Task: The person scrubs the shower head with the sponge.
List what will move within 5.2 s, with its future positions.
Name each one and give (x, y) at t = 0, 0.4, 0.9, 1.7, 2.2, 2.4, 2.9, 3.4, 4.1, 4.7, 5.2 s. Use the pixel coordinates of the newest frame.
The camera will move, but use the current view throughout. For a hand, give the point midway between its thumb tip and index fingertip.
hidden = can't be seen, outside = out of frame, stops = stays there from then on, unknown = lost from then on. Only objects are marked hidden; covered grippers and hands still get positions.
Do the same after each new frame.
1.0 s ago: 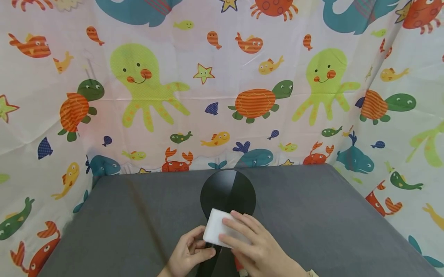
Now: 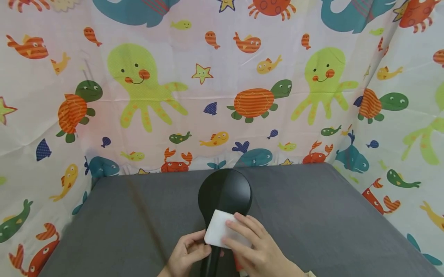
black shower head: (221, 209) (216, 219) (214, 219) (220, 222) (214, 221) (215, 222) (220, 222) (226, 228) (220, 228) (219, 223) (217, 225)
white sponge: (223, 230) (247, 199) (234, 209) (253, 190) (238, 214) (247, 201) (255, 191) (257, 184) (256, 188) (260, 191) (243, 198)
left hand: (215, 237) (214, 235) (213, 240) (216, 244) (214, 244) (213, 244) (214, 242) (216, 243) (211, 236) (211, 231) (209, 229)
right hand: (230, 241) (245, 208) (238, 220) (256, 196) (242, 221) (247, 208) (258, 193) (263, 185) (261, 189) (265, 191) (248, 207)

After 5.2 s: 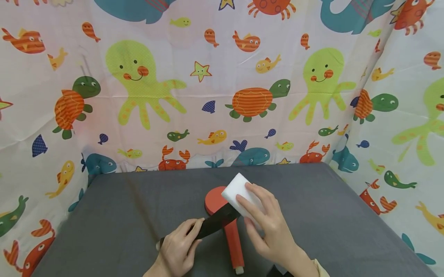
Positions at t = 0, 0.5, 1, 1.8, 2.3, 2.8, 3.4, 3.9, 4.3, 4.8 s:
black shower head: (214, 222) (215, 219) (214, 220) (208, 219) (211, 219) (217, 215) (220, 216) (217, 228) (223, 227) (218, 228)
white sponge: (241, 195) (254, 191) (240, 196) (227, 203) (215, 219) (260, 185) (254, 195) (222, 205) (238, 188) (222, 214)
left hand: (206, 226) (205, 226) (205, 226) (204, 223) (204, 226) (207, 224) (209, 224) (219, 237) (220, 240) (219, 241)
right hand: (245, 205) (254, 193) (239, 206) (228, 215) (220, 228) (259, 183) (257, 191) (222, 215) (235, 195) (223, 220)

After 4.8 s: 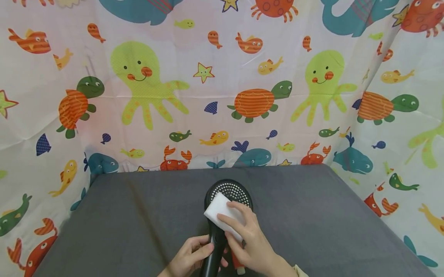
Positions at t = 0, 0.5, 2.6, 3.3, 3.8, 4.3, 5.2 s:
black shower head: (220, 228) (219, 220) hidden (207, 208) (198, 205) (196, 207) (193, 208)
white sponge: (224, 214) (251, 196) (216, 237) (220, 212) (219, 260) (209, 248) (215, 241)
right hand: (225, 220) (247, 200) (217, 245) (221, 223) (222, 266) (211, 258) (218, 240)

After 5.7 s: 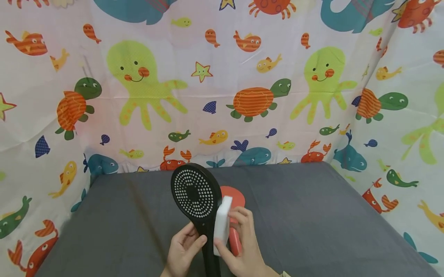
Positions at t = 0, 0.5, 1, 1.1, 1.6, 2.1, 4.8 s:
black shower head: (202, 214) (188, 211) (194, 208) (192, 207) (191, 208) (197, 207) (188, 210)
white sponge: (222, 225) (211, 258) (208, 223) (206, 220) (200, 263) (210, 224) (214, 254)
left hand: (207, 223) (197, 216) (201, 218) (200, 220) (198, 217) (202, 223) (195, 222)
right hand: (222, 225) (212, 266) (208, 232) (206, 232) (203, 271) (209, 236) (217, 251)

